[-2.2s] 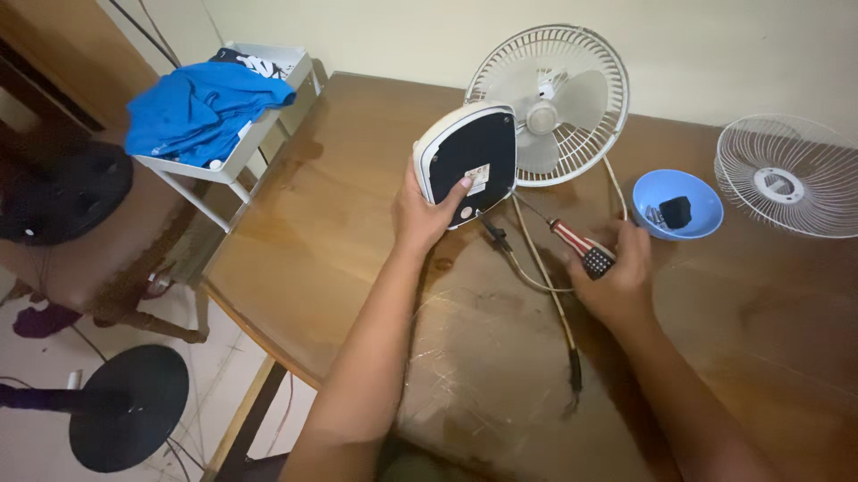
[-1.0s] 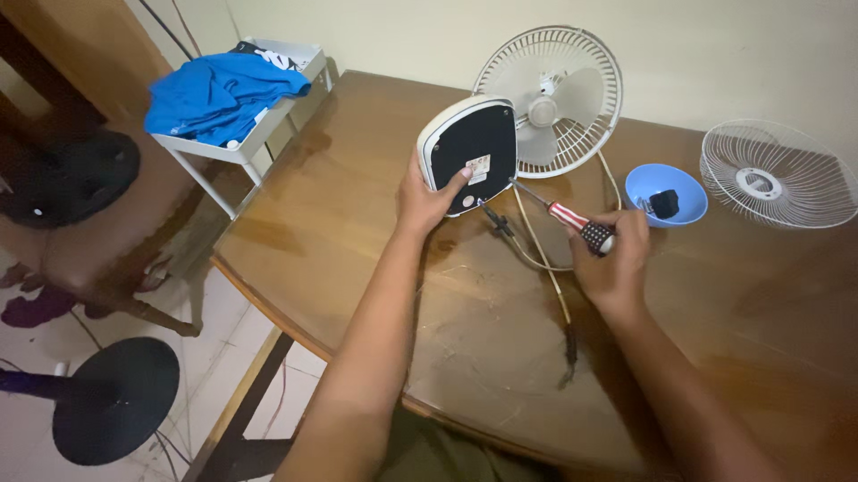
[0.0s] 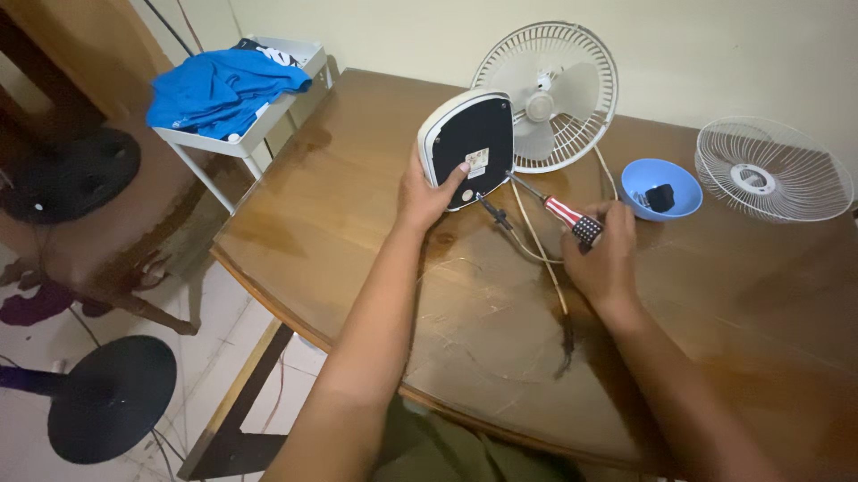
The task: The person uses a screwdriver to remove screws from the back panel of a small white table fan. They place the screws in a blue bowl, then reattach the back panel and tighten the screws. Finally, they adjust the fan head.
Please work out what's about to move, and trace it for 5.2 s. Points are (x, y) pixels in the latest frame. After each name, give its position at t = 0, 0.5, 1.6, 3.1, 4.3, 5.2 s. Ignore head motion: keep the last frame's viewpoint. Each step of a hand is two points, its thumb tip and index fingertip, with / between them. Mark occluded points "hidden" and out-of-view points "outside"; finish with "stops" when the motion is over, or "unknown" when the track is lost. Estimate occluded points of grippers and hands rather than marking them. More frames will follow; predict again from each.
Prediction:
stars-and-stripes screwdriver: (559, 210) (561, 213) (554, 207) (560, 191) (559, 198) (553, 196)
left hand: (468, 165)/(434, 133) (475, 175)/(464, 108) (455, 159)/(451, 97) (459, 146)/(444, 104) (455, 148)/(434, 114) (453, 148)/(434, 113)
right hand: (568, 227)/(591, 213) (564, 231)/(586, 224) (563, 223)/(575, 211) (564, 207)/(584, 197) (574, 198)/(595, 214) (559, 208)/(579, 205)

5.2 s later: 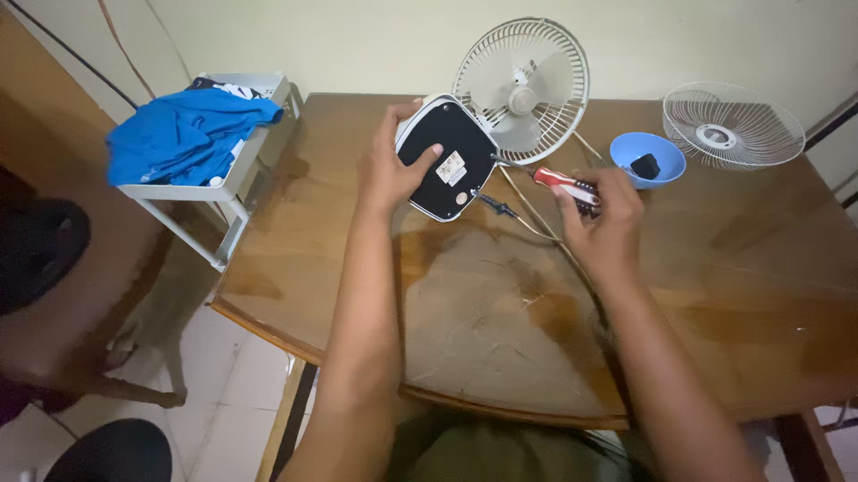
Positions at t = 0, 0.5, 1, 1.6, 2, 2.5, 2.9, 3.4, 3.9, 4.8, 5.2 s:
stars-and-stripes screwdriver: (550, 178) (551, 177) (553, 181) (548, 180) (560, 178) (563, 176) (585, 159) (671, 132) (696, 135) (684, 151) (690, 150)
left hand: (441, 146)/(419, 114) (437, 152)/(412, 121) (442, 149)/(420, 117) (442, 147)/(422, 105) (449, 147)/(429, 97) (455, 152)/(451, 104) (462, 156)/(461, 105) (562, 162)/(571, 144) (633, 158)/(639, 148) (633, 171)/(634, 169) (650, 153)/(641, 153)
right hand: (558, 189)/(577, 183) (561, 193)/(581, 181) (563, 195)/(589, 179) (552, 191)/(582, 193) (570, 184)/(595, 183) (575, 183)/(594, 182) (606, 162)/(619, 163) (697, 136)/(708, 139) (724, 137)/(726, 143) (713, 154)/(712, 159) (717, 154)/(716, 158)

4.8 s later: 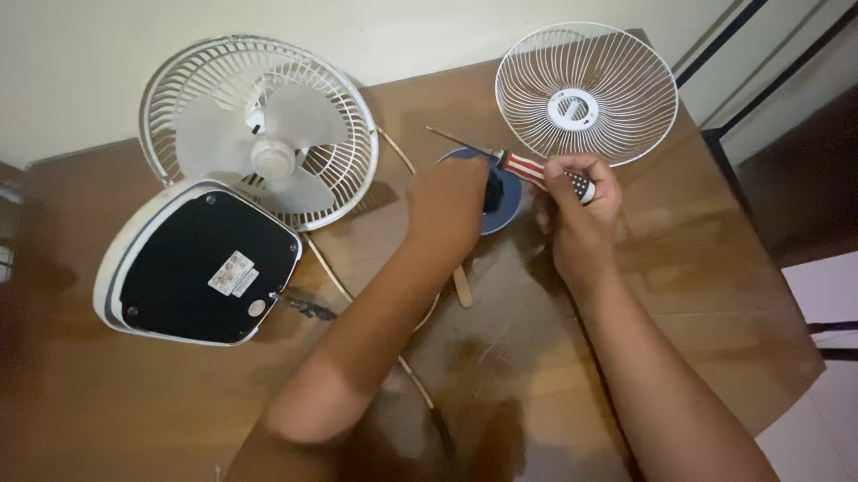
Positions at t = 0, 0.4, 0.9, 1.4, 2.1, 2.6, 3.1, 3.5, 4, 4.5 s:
stars-and-stripes screwdriver: (517, 165) (521, 171) (428, 248) (355, 294) (351, 300) (317, 358) (319, 347) (309, 354) (299, 355) (295, 363)
small metal screw: hidden hidden hidden (241, 305) (238, 325) (228, 340) (231, 325) (226, 329) (212, 335) (190, 360)
left hand: (469, 189)/(471, 182) (468, 187)/(459, 184) (298, 283)/(296, 274) (240, 319)/(237, 297) (232, 333)/(232, 325) (228, 350)/(227, 338) (241, 355)/(229, 314) (252, 364)/(233, 322) (242, 358)/(223, 330) (178, 340)/(137, 323)
right hand: (553, 167)/(556, 168) (554, 174)/(557, 175) (460, 245)/(465, 236) (385, 295)/(393, 276) (380, 312)/(383, 288) (344, 370)/(333, 345) (343, 363)/(341, 337) (335, 367)/(329, 345) (324, 367)/(317, 346) (315, 374)/(312, 356)

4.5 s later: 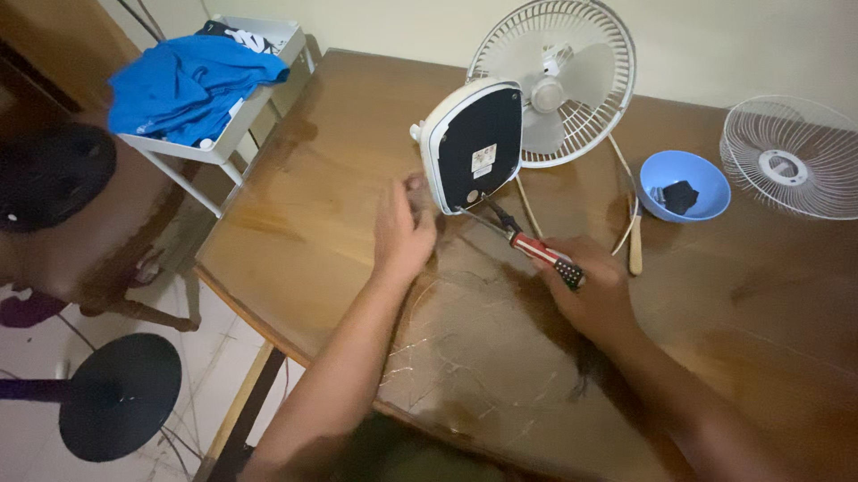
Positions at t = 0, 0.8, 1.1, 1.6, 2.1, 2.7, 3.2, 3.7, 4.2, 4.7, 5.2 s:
small white table fan: (513, 115) (524, 106) (524, 90) (527, 116) (501, 104) stops
stars-and-stripes screwdriver: (527, 245) (528, 215) (514, 148) (524, 119) (494, 113) (488, 116) (497, 123) (503, 124) (499, 123) (495, 121) (484, 120)
small metal screw: (460, 209) (442, 179) (423, 127) (450, 108) (417, 87) (416, 90) (419, 100) (420, 105) (419, 103) stops
left hand: (431, 201)/(413, 177) (437, 154)/(431, 150) (418, 109)/(425, 127) (454, 133)/(432, 110) (418, 116)/(390, 92) (420, 113)/(394, 85) (425, 116)/(409, 85) stops
right hand: (537, 259)/(543, 245) (535, 234)/(550, 206) (521, 162)/(543, 138) (531, 116)/(556, 102) (504, 136)/(526, 111) (498, 133)/(526, 107) (511, 130)/(533, 120) (533, 127)/(547, 118) (516, 125)/(539, 113) (510, 141)/(538, 99) (491, 145)/(528, 102)

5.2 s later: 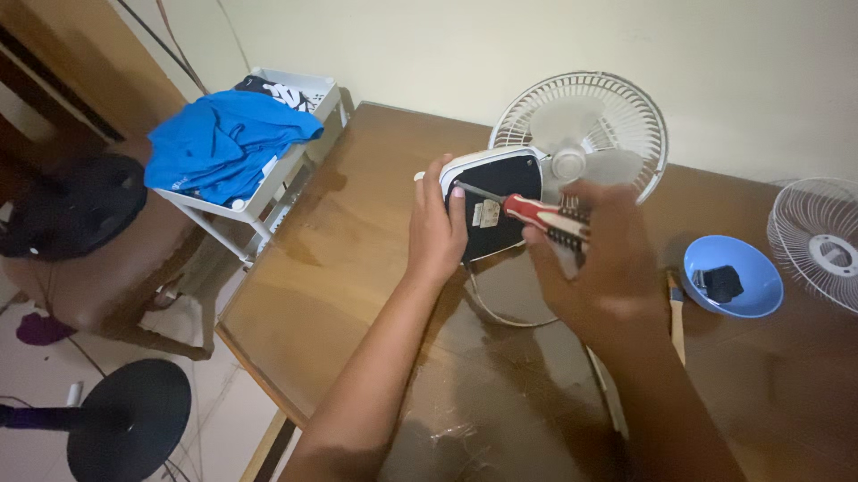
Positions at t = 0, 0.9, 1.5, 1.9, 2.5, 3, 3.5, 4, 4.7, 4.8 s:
right hand: (529, 233)/(569, 195) (528, 233)/(560, 214) (536, 240)/(575, 193) (538, 232)/(573, 190) (524, 227)/(544, 200) (526, 223)/(541, 202) (524, 223)/(551, 204) (513, 231)/(538, 205) (512, 233)/(544, 213) (507, 223)/(545, 210)

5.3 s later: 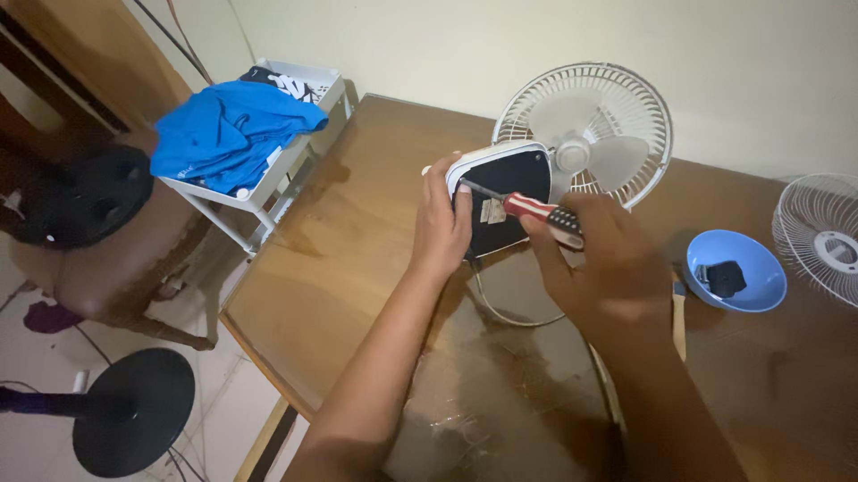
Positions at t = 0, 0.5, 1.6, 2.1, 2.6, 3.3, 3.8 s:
right hand: (529, 219)/(560, 199) (531, 223)/(558, 199) (525, 227)/(550, 203) (534, 226)/(555, 199) (538, 224)/(579, 181) (541, 229)/(567, 200) (523, 240)/(545, 201)

